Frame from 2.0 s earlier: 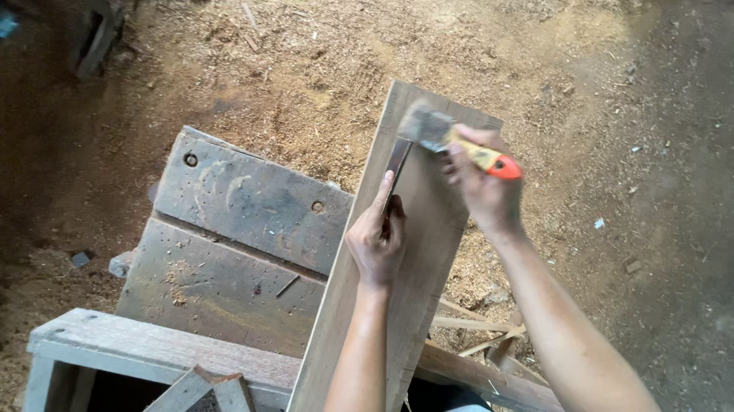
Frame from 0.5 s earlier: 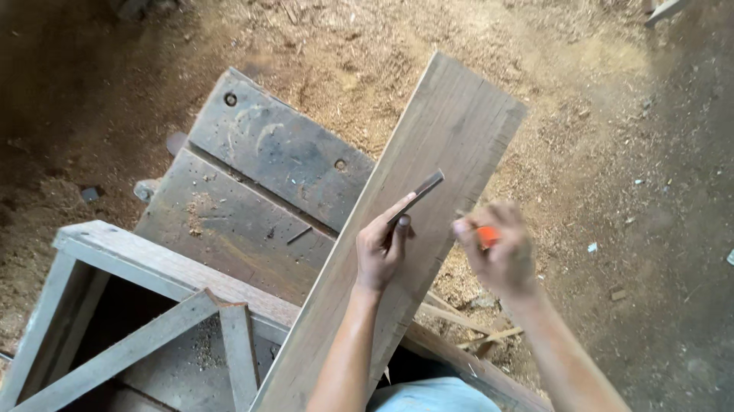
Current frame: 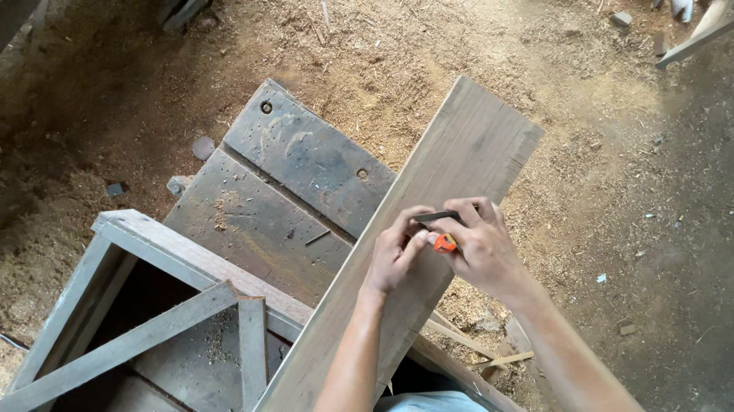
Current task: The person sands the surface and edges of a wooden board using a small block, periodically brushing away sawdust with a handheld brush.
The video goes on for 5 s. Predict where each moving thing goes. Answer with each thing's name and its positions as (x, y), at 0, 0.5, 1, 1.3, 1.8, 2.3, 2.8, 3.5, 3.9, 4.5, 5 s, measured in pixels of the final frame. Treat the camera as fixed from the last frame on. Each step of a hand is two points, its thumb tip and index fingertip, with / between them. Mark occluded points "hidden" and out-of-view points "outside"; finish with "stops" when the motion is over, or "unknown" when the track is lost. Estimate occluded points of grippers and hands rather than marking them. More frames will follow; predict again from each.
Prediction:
paintbrush with orange-tipped handle: (444, 243) (385, 245) (359, 296) (371, 308) (358, 324) (379, 303) (388, 289) (400, 281) (411, 272) (423, 266) (425, 268)
dark sandpaper piece: (437, 216) (421, 212) (375, 205) (370, 193) (400, 162) (388, 201) (390, 206) (427, 153) (437, 136) (456, 112) (476, 92)
left hand: (426, 234)/(428, 205) (410, 235)/(412, 229) (375, 288)/(374, 309) (383, 275)/(381, 274) (385, 287)/(377, 272) (396, 263)/(389, 246) (391, 247)/(376, 221) (404, 231)/(397, 214) (416, 219)/(412, 201) (432, 213)/(429, 194) (429, 214)/(428, 198)
right hand: (435, 242)/(434, 225) (413, 242)/(415, 219) (393, 213)/(375, 196) (374, 199)/(370, 177) (403, 185)/(399, 169) (395, 214)/(383, 191) (396, 213)/(389, 194) (422, 172)/(423, 166) (436, 144)/(440, 147) (453, 118)/(458, 126) (464, 103)/(464, 118)

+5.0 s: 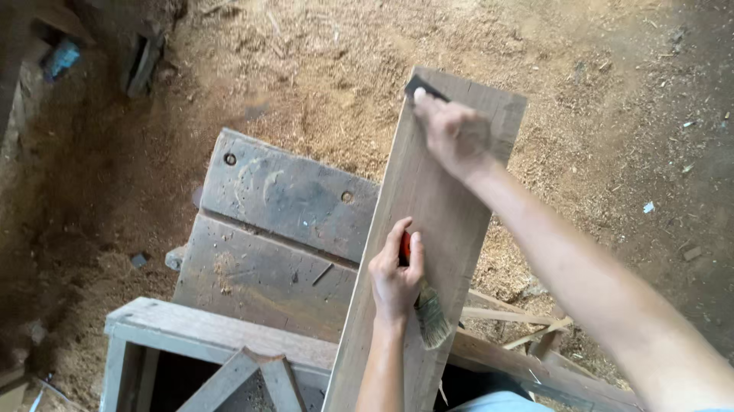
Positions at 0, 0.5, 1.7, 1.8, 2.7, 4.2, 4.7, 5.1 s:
paintbrush with orange-tipped handle: (424, 293) (429, 291) (441, 265) (441, 250) (444, 234) (440, 236) (437, 236) (435, 240)
dark sandpaper piece: (424, 90) (419, 105) (421, 149) (431, 128) (444, 133) (473, 135) (504, 114) (499, 119)
left hand: (414, 235)/(407, 219) (419, 234)/(411, 215) (430, 199)/(422, 181) (428, 194)/(420, 179) (426, 169)/(418, 155) (446, 172)/(447, 166) stops
right hand: (414, 108)/(422, 119) (413, 112)/(416, 108) (419, 152)/(411, 140) (427, 150)/(427, 136) (449, 144)/(440, 124) (483, 139)/(475, 127) (494, 139)/(492, 139) (494, 136)/(490, 151)

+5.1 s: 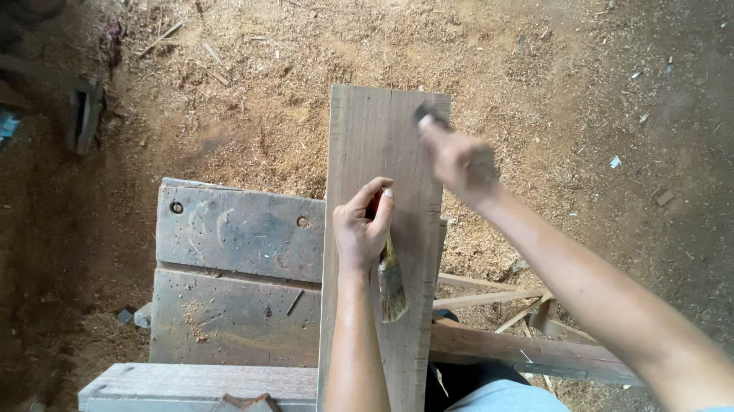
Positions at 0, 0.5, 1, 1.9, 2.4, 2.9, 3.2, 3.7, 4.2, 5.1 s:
paintbrush with orange-tipped handle: (388, 257) (389, 256) (388, 251) (402, 266) (392, 284) (391, 305) (394, 314) (399, 310) (399, 305) (400, 339)
dark sandpaper piece: (430, 117) (431, 101) (412, 185) (413, 178) (435, 163) (418, 218) (418, 210) (443, 148) (420, 218) (412, 237)
left hand: (387, 190)/(389, 179) (386, 190)/(386, 183) (380, 183)/(381, 177) (382, 196)/(384, 198) (383, 218)/(387, 227) (387, 231)/(391, 239) (389, 241)/(396, 248) (392, 243)/(397, 251) (389, 241)/(395, 246) (386, 277)/(391, 279)
right hand: (428, 136)/(431, 149) (425, 129)/(425, 123) (413, 181)/(401, 172) (417, 184)/(410, 175) (430, 194)/(428, 181) (420, 213)/(409, 202) (422, 211)/(413, 195) (435, 179)/(431, 170) (425, 222)/(414, 211) (417, 242)/(403, 231)

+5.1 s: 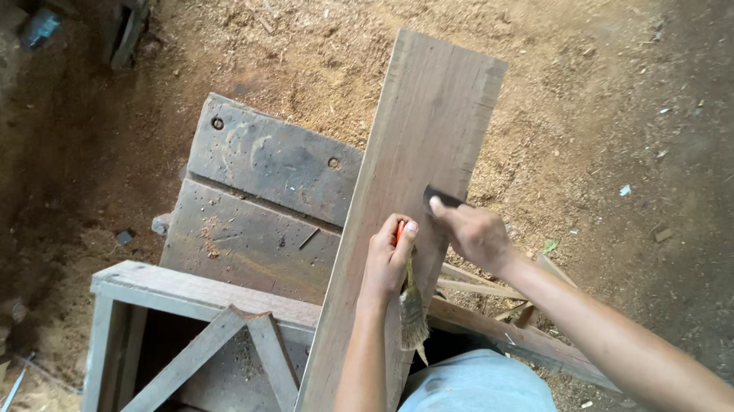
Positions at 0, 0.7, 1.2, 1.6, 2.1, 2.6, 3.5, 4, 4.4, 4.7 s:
paintbrush with orange-tipped handle: (409, 287) (413, 286) (413, 299) (414, 321) (419, 324) (424, 314) (439, 295) (443, 302) (443, 297) (441, 294)
dark sandpaper piece: (442, 199) (445, 190) (430, 220) (445, 204) (437, 227) (456, 214) (465, 199) (460, 206) (458, 211) (452, 202)
left hand: (411, 225)/(414, 232) (414, 218)/(411, 227) (412, 233)/(410, 239) (410, 257)/(410, 262) (418, 261)/(418, 263) (433, 249)/(427, 252) (441, 244)/(438, 246) (448, 246)/(446, 248) (448, 238)/(444, 241) (448, 239)/(444, 242)
right hand: (446, 204)/(435, 192) (441, 211)/(436, 197) (430, 231)/(425, 215) (437, 230)/(434, 216) (439, 240)/(434, 222) (445, 232)/(450, 225) (455, 230)/(464, 209) (457, 227)/(464, 204) (451, 227)/(457, 203) (440, 218)/(447, 197)

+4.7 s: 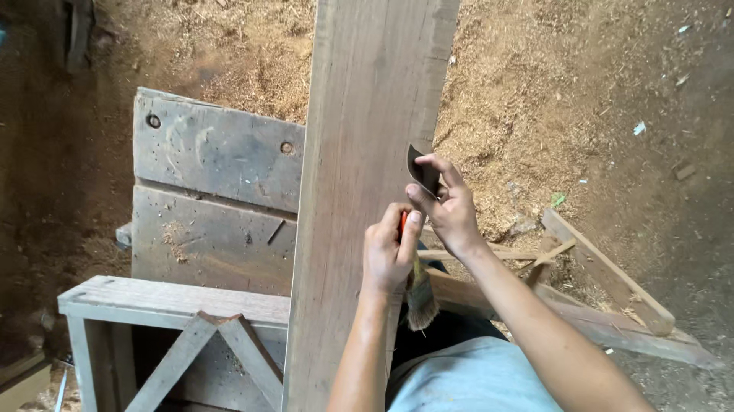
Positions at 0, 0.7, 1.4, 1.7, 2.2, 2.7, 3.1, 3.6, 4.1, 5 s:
paintbrush with orange-tipped handle: (416, 275) (418, 279) (425, 251) (426, 252) (421, 256) (426, 258) (423, 272) (415, 304) (399, 358) (396, 365)
dark sandpaper piece: (422, 172) (426, 195) (448, 143) (448, 134) (441, 144) (443, 151) (443, 186) (438, 177) (412, 255) (417, 253)
left hand: (416, 215)/(415, 218) (415, 215)/(415, 218) (415, 196)/(417, 202) (419, 190)/(418, 197) (415, 192)/(415, 203) (423, 195)/(422, 202) (416, 206)/(420, 215) (410, 236)/(409, 246) (400, 289)/(395, 300) (392, 303)/(389, 313)
right hand: (410, 192)/(417, 167) (427, 217)/(420, 195) (439, 170)/(455, 141) (435, 167)/(438, 139) (429, 166)/(435, 137) (437, 165)/(437, 132) (427, 203)/(422, 171) (428, 219)/(431, 185) (401, 269)/(394, 239) (413, 279)/(407, 255)

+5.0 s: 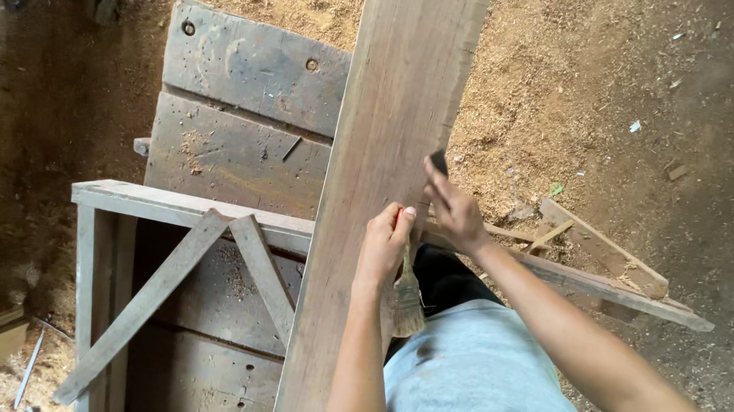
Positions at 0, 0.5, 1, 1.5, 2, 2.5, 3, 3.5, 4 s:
paintbrush with orange-tipped handle: (406, 275) (399, 283) (388, 294) (393, 297) (384, 296) (393, 298) (390, 315) (390, 306) (395, 300)
dark sandpaper piece: (438, 164) (427, 202) (420, 198) (416, 207) (416, 213) (413, 206) (403, 243) (406, 213) (406, 213)
left hand: (410, 208)/(403, 225) (403, 217)/(397, 231) (388, 232)/(383, 248) (395, 235)/(393, 248) (382, 233)/(383, 248) (392, 234)/(387, 244) (386, 253)/(385, 259) (378, 250)/(377, 264) (371, 245)/(380, 257)
right hand: (429, 194)/(429, 163) (418, 226)/(409, 195) (415, 229)/(413, 199) (410, 231)/(399, 203) (417, 238)/(405, 210) (409, 236)/(401, 207) (404, 254)/(387, 228) (406, 237)/(391, 212) (412, 240)/(390, 219)

